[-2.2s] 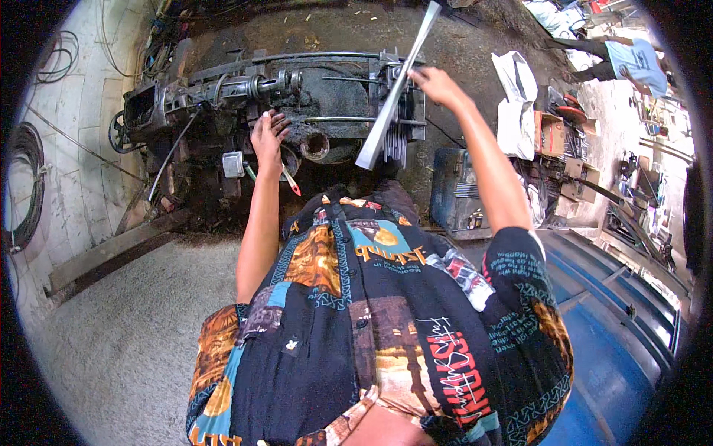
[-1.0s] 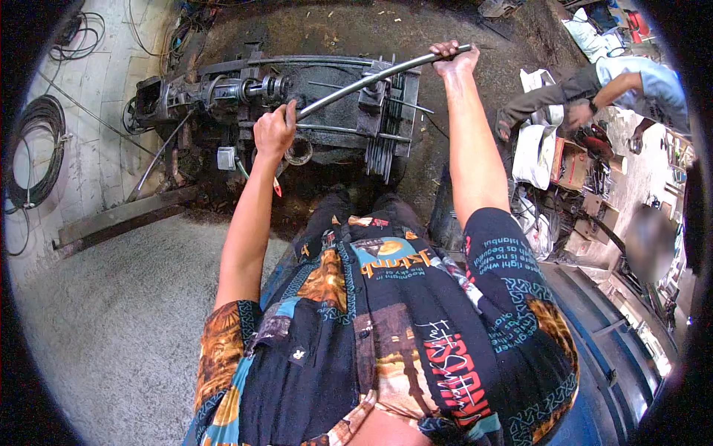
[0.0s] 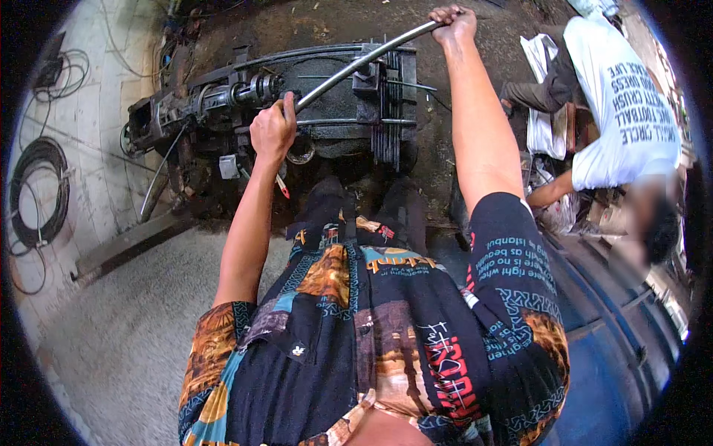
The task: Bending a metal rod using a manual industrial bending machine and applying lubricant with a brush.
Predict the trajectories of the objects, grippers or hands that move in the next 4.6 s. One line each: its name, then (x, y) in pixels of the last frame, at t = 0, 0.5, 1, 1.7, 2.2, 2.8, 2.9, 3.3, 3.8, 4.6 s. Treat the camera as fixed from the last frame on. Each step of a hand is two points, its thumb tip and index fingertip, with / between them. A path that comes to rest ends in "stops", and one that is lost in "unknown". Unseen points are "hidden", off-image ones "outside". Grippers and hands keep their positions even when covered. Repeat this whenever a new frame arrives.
red-tipped paintbrush: (282, 185) (282, 185) (282, 185) (282, 185) (282, 185) (282, 185) (282, 185) (282, 173) (306, 98) (307, 98)
left hand: (287, 96)/(282, 111) (288, 78)/(283, 91) (304, 56)/(298, 68) (305, 61)/(298, 72) (302, 62)/(292, 70) (268, 159)/(257, 147) (268, 173)/(257, 160) (257, 196)/(246, 182) (272, 167)/(263, 148) (264, 177)/(253, 161)
right hand: (456, 3)/(451, 9) (475, 12)/(475, 20) (503, 30)/(500, 35) (499, 49)/(495, 52) (488, 50)/(478, 48) (339, 145)/(339, 146) (318, 160)/(326, 158) (307, 179)/(319, 174) (331, 103)/(338, 94) (322, 109)/(333, 99)

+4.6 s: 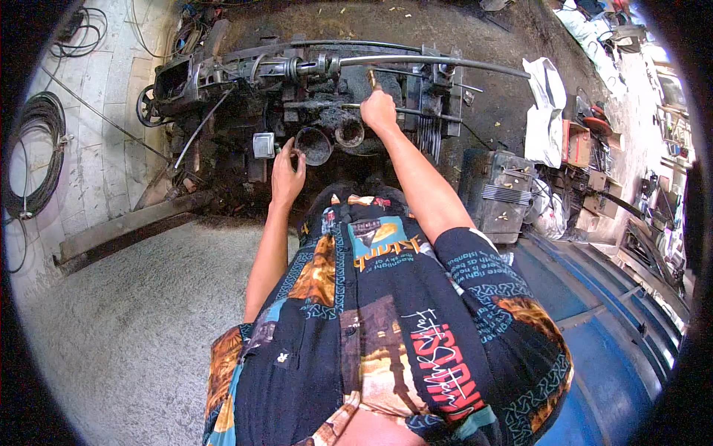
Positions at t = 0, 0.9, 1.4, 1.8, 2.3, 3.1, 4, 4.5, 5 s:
red-tipped paintbrush: (373, 81) (332, 151) (319, 145) hidden hidden (318, 151) stops
thin metal gear lever: (200, 127) (200, 127) (200, 127) (200, 127) (200, 127) (200, 115) (207, 103) (217, 105) (196, 115)
dark rag: hidden hidden hidden hidden hidden (203, 127) (161, 109) (186, 90) (182, 91)
black metal handwheel: (149, 106) (149, 106) (149, 106) (149, 106) (149, 106) (149, 106) (149, 106) (175, 96) (172, 96)
left hand: (301, 156)/(291, 139) (291, 194)/(277, 181) (286, 164)/(274, 150) (257, 154)/(249, 141) (225, 145)/(222, 132) (213, 144)/(207, 132) (171, 114)/(166, 108) (192, 96)/(179, 100) (186, 97)/(176, 97)
right hand: (367, 99)/(376, 92) (340, 164)/(343, 167) (325, 140)/(327, 141) (278, 105)/(272, 121) (237, 109)/(230, 115) (230, 119)/(229, 130) (227, 114)/(237, 103) (234, 106)/(243, 97) (218, 117)/(215, 114)

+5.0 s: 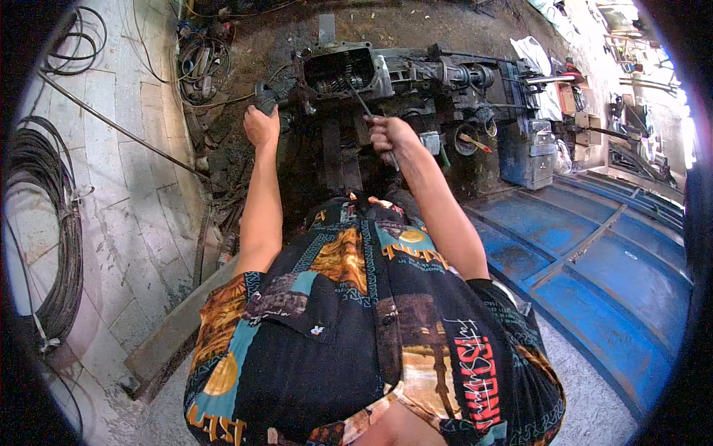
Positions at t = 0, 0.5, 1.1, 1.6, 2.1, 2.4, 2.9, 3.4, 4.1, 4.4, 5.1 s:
thin metal gear lever: (370, 115) (352, 116) (371, 100) (399, 118) (457, 127) (473, 117) (456, 129) stops
dark rag: (265, 99) (262, 95) (253, 100) (240, 104) (328, 121) (339, 130) (325, 147) (323, 132) hidden hidden hidden
black metal handwheel: (265, 103) (261, 102) (254, 108) (245, 112) (257, 113) stops
left hand: (275, 107)/(254, 109) (273, 100)/(254, 106) (265, 106)/(243, 110) (255, 111)/(229, 115) (339, 128)/(312, 124) (350, 137)/(324, 132) (337, 154)/(310, 151) (326, 142)/(309, 132) (307, 137)/(296, 132) (330, 150)/(321, 138) (393, 154)/(389, 138)
right hand: (375, 119)/(366, 116) (357, 117)/(351, 113) (367, 102)/(365, 96) (387, 127)/(381, 115) (429, 140)/(424, 130) (424, 118)/(422, 126) (429, 115)/(416, 121) (391, 166)/(388, 165) (369, 164)/(371, 156) (363, 159)/(366, 146) (421, 154)/(421, 145)

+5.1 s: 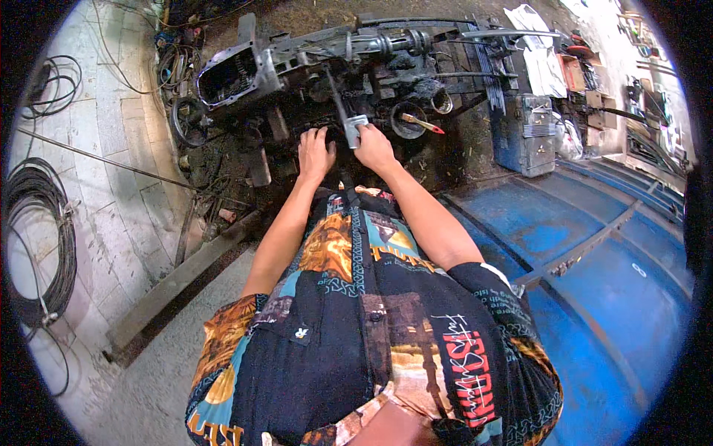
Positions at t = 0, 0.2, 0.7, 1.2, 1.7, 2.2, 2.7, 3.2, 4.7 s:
green switch handle: (383, 145) (384, 146) (388, 148) (360, 143) (354, 136) (359, 141) (364, 147) (369, 154) (369, 154)
left hand: (330, 143)/(324, 127) (354, 144)/(348, 128) (383, 140)/(375, 130) (376, 147)/(360, 147) (361, 138)/(350, 142) (373, 62)/(359, 63) (352, 52)/(339, 52) (351, 24)/(343, 24) (339, 39)/(339, 34)
right hand: (358, 140)/(360, 130) (382, 135)/(383, 127) (415, 127)/(415, 116) (434, 117)/(430, 105) (443, 106)/(437, 96) (501, 39)/(499, 37) (487, 28)/(476, 26) (480, 31)/(466, 31) (484, 41)/(466, 43)

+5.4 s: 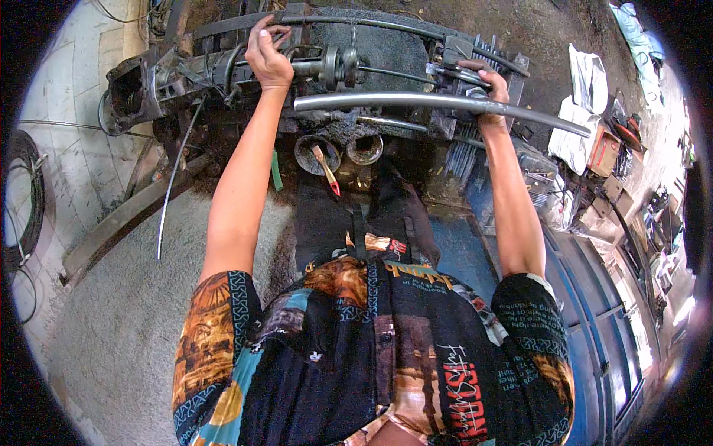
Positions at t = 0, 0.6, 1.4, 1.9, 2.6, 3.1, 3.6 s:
red-tipped paintbrush: (326, 169) (326, 169) (326, 169) (326, 169) (326, 169) (343, 146) (349, 143)
green switch handle: (276, 171) (276, 171) (276, 171) (276, 171) (283, 157) (287, 148) (285, 148)
left hand: (261, 31)/(272, 16) (293, 47)/(281, 46) (307, 66)/(295, 60) (316, 69)/(309, 66) (302, 130)/(289, 119) (303, 158)/(295, 140) (302, 159)/(298, 144)
right hand: (484, 72)/(461, 64) (478, 93)/(491, 86) (309, 42)/(299, 41) (323, 50)/(321, 45) (316, 139)/(311, 127) (345, 166)/(356, 153) (351, 157)/(363, 154)

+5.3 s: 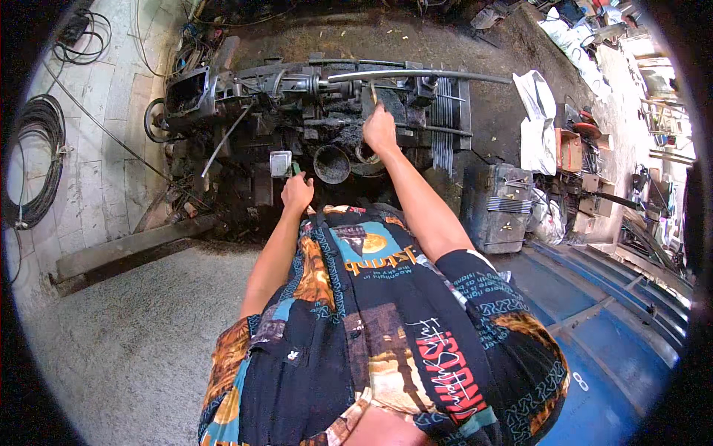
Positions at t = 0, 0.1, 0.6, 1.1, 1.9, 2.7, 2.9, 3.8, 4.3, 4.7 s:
red-tipped paintbrush: (374, 97) (370, 96) (373, 92) (373, 143) (375, 101) (372, 125) (379, 109) (374, 94) (377, 113) (371, 98)
right hand: (373, 121)/(379, 111) (370, 116)/(378, 104) (371, 114)/(378, 105) (376, 151)/(379, 144) (377, 113)/(382, 113) (375, 138)/(379, 134) (379, 125)/(384, 120) (375, 107)/(379, 102) (379, 126)/(384, 124) (373, 116)/(378, 112)

